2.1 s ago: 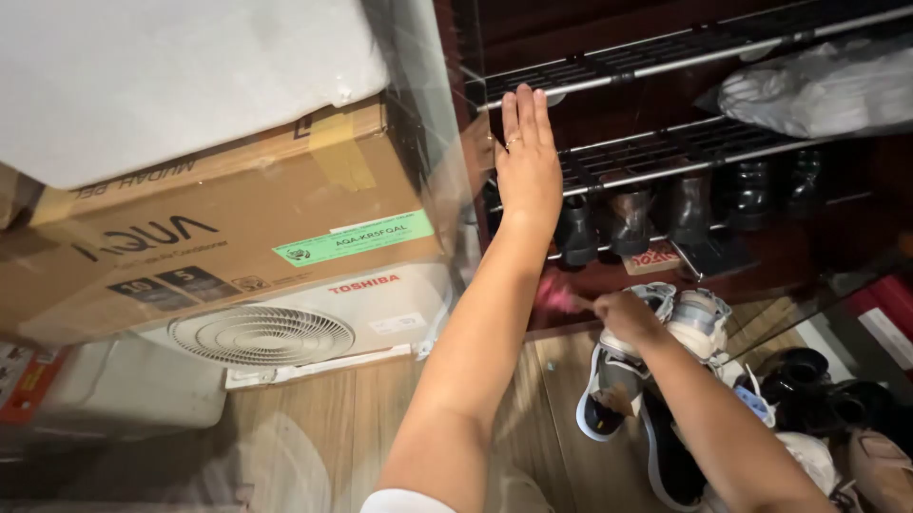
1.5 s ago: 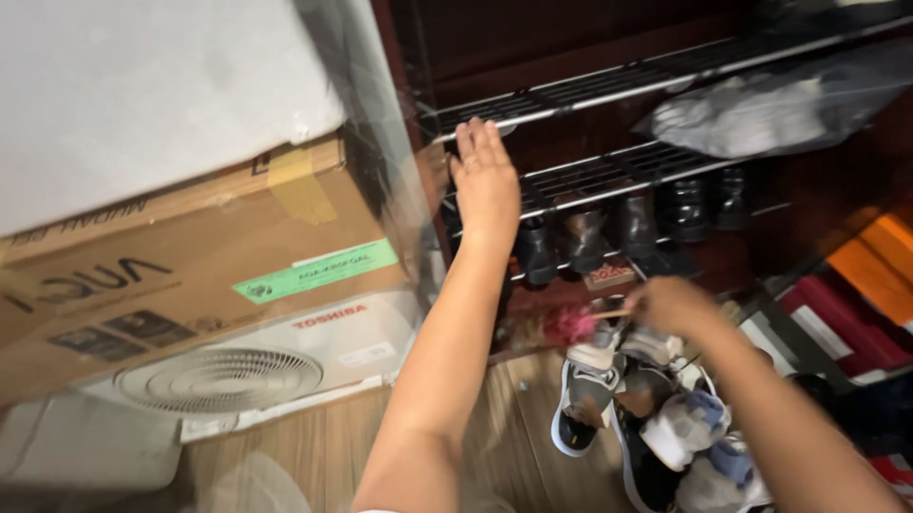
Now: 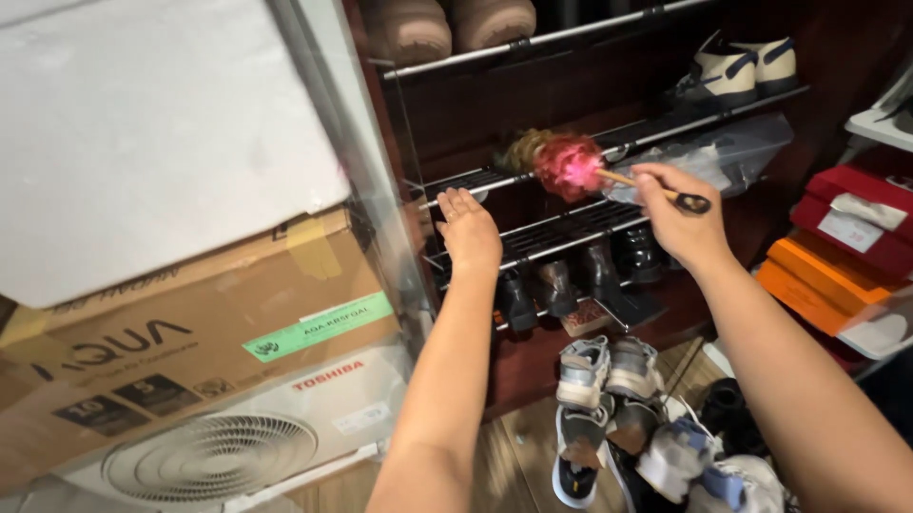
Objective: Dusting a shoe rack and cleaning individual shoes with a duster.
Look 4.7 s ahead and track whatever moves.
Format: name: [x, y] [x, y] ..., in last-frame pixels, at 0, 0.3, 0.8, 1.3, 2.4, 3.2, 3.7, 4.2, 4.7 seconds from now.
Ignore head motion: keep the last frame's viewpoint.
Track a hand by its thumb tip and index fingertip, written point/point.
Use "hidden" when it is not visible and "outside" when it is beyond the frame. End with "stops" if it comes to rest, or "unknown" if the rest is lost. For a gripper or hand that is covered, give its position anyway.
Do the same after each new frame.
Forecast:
pink and brown feather duster: [576, 168] [559, 153] [512, 162] [529, 152] [528, 157] [535, 72] [614, 44] [765, 32] [869, 43]
left hand: [477, 217]/[459, 187] [475, 219]/[455, 187] [475, 221]/[460, 185] [473, 221]/[461, 186] [475, 234]/[462, 185] [471, 234]/[461, 186] [471, 233]/[460, 186] [471, 228]/[460, 185] [480, 232]/[469, 189]
right hand: [643, 178]/[639, 172] [612, 149]/[605, 148] [575, 142]/[561, 148] [574, 139]/[567, 143] [596, 135]/[583, 140] [568, 47]/[551, 54] [627, 20]/[630, 31] outside/[832, 6] [836, 135]/[834, 115]

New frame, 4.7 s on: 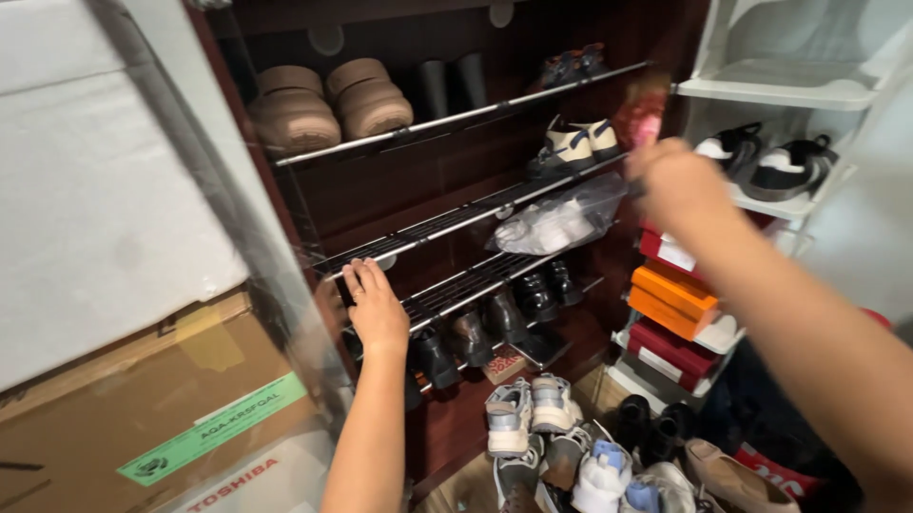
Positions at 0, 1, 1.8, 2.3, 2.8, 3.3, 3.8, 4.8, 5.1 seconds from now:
pink and brown feather duster: [645, 121] [631, 140] [646, 104] [641, 140] [619, 238] [600, 309] [583, 370] [571, 389] [609, 283]
left hand: [384, 300]/[366, 259] [385, 295]/[364, 256] [415, 273]/[381, 241] [414, 278]/[381, 244] [415, 283]/[382, 246] [418, 286]/[385, 249] [418, 283]/[383, 252] [422, 277]/[389, 245] [424, 279]/[392, 244]
right hand: [644, 186]/[638, 171] [600, 220]/[607, 210] [602, 212]/[609, 207] [596, 216]/[603, 216] [586, 306]/[594, 301] [575, 328]/[577, 331] [574, 344]/[576, 350] [581, 396]/[578, 395] [583, 352]/[591, 348]

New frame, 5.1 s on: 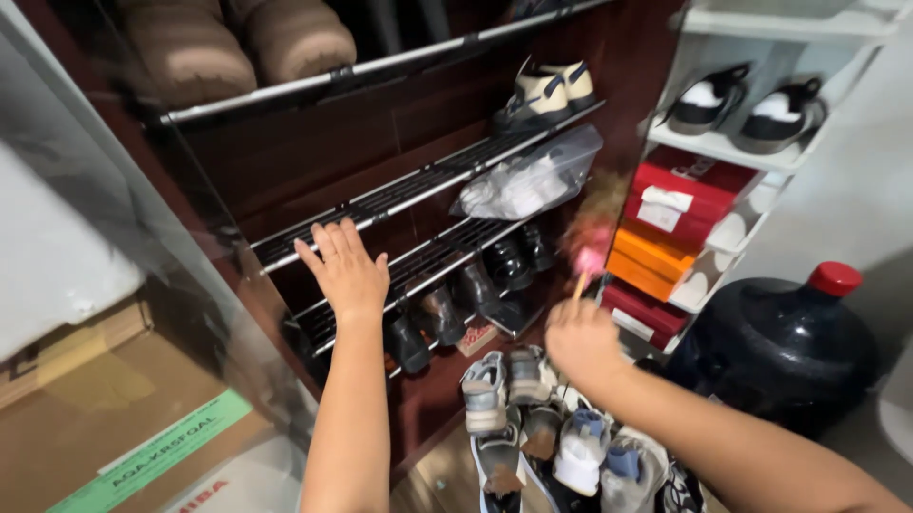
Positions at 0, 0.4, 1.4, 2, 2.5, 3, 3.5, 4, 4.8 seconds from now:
pink and brown feather duster: [591, 254] [614, 214] outside [665, 20] outside [477, 13] outside outside outside
left hand: [382, 257]/[340, 219] [386, 258]/[344, 217] [384, 259]/[343, 217] [385, 256]/[343, 213] [400, 198]/[350, 150] [394, 117]/[362, 49] [390, 117]/[369, 63] [372, 97]/[326, 27] [282, 74]/[205, 28]
right hand: [563, 331]/[571, 325] [598, 280]/[602, 270] [627, 24]/[634, 25] [637, 116]/[642, 108] outside outside outside outside outside

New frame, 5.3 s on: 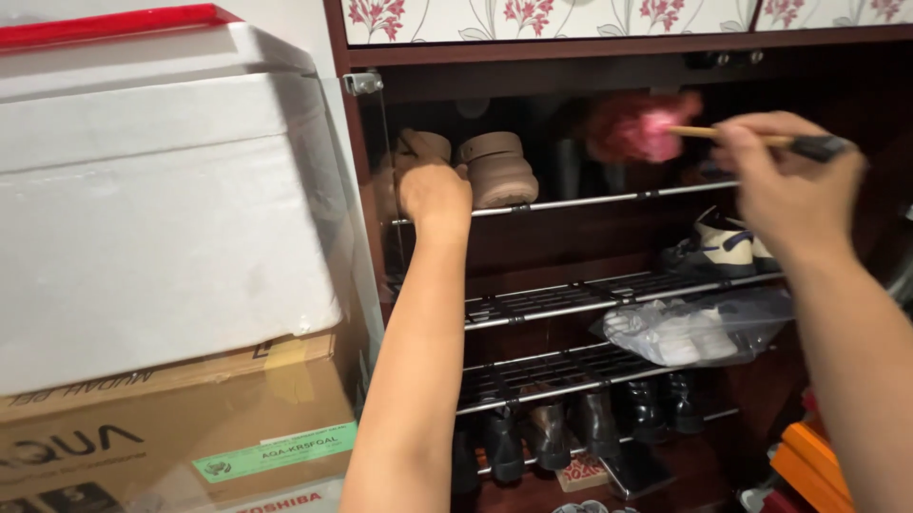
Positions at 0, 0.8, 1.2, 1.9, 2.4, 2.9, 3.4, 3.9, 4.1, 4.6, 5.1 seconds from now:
pink and brown feather duster: [649, 131] [679, 155] [685, 147] [711, 153] [743, 169] outside outside outside outside outside outside
pair of beige clogs: [464, 171] [466, 178] [465, 164] [494, 163] [535, 178] [676, 392] outside outside outside outside outside
left hand: [461, 163]/[402, 129] [513, 131]/[475, 154] [500, 115]/[467, 139] [551, 86]/[506, 103] [602, 88]/[551, 112] [711, 226]/[610, 239] outside outside outside outside outside
right hand: [737, 132]/[728, 139] [791, 173]/[778, 173] [797, 178]/[780, 180] [820, 196]/[803, 190] [872, 233]/[854, 228] outside outside outside outside outside outside

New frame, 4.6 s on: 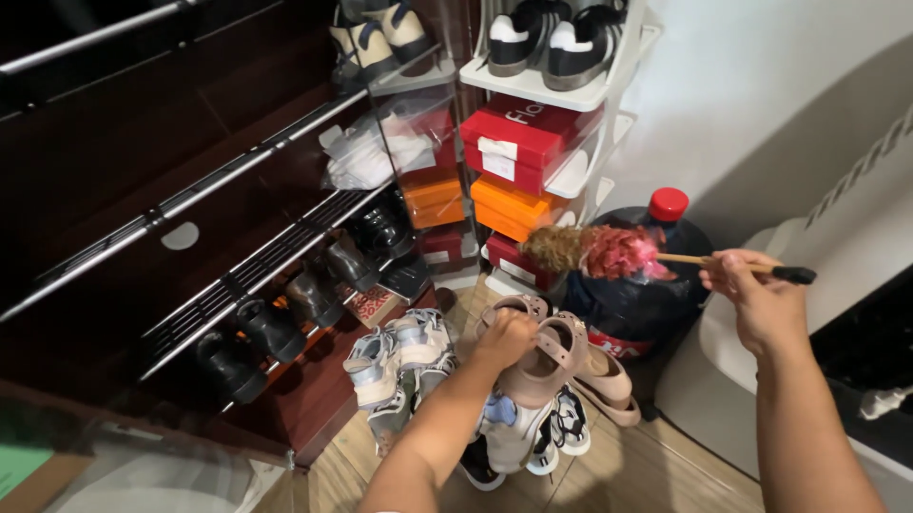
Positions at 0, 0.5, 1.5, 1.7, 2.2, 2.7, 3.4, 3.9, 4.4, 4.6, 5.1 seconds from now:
pink and brown feather duster: [628, 254] [607, 277] [604, 274] [601, 270] [601, 279] [544, 223] [262, 86] [256, 27] [263, 44] [270, 44] [271, 58]
pair of beige clogs: [528, 349] [529, 359] [517, 350] [522, 347] [531, 344] [501, 341] stops
left hand: [538, 343]/[532, 332] [540, 390]/[524, 364] [508, 335]/[494, 327] [520, 338]/[520, 340] [507, 335]/[504, 334] [509, 325]/[492, 304] [145, 122]/[118, 108] outside outside outside outside
right hand: [731, 255]/[722, 255] [696, 271]/[687, 273] [683, 270]/[675, 272] [683, 268]/[675, 270] [679, 275]/[671, 277] [639, 261]/[629, 265] [374, 232]/[343, 226] [352, 152]/[341, 140] [363, 173]/[350, 162] [363, 174]/[355, 161] [381, 180]/[374, 173]

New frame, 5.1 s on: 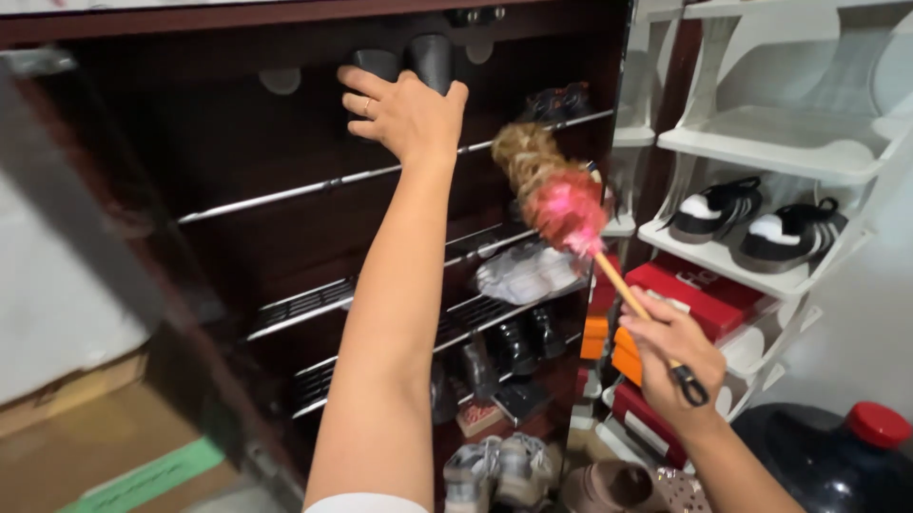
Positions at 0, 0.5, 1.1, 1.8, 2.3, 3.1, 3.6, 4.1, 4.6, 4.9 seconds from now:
pink and brown feather duster: [568, 211] [665, 261] [684, 372] [643, 411] [577, 308] [351, 156] [370, 156] [463, 78] [422, 70] [200, 130]
pair of black heeled sandals: [402, 74] [365, 158] [490, 403] [528, 490] [525, 465] stops
left hand: [451, 89]/[405, 93] [438, 214]/[362, 171] [532, 441]/[489, 419] outside [480, 469]/[477, 449] [350, 322]/[313, 295] [348, 320]/[311, 298] [306, 237]/[237, 202] [293, 247]/[250, 202] [292, 248]/[253, 198]
right hand: [631, 323]/[630, 317] outside/[907, 444] [895, 499]/[876, 487] [789, 502]/[775, 490] [686, 447]/[684, 432] [362, 126]/[367, 132] [380, 133]/[378, 134] [476, 81]/[468, 67] [423, 98]/[413, 91] [286, 175]/[268, 163]

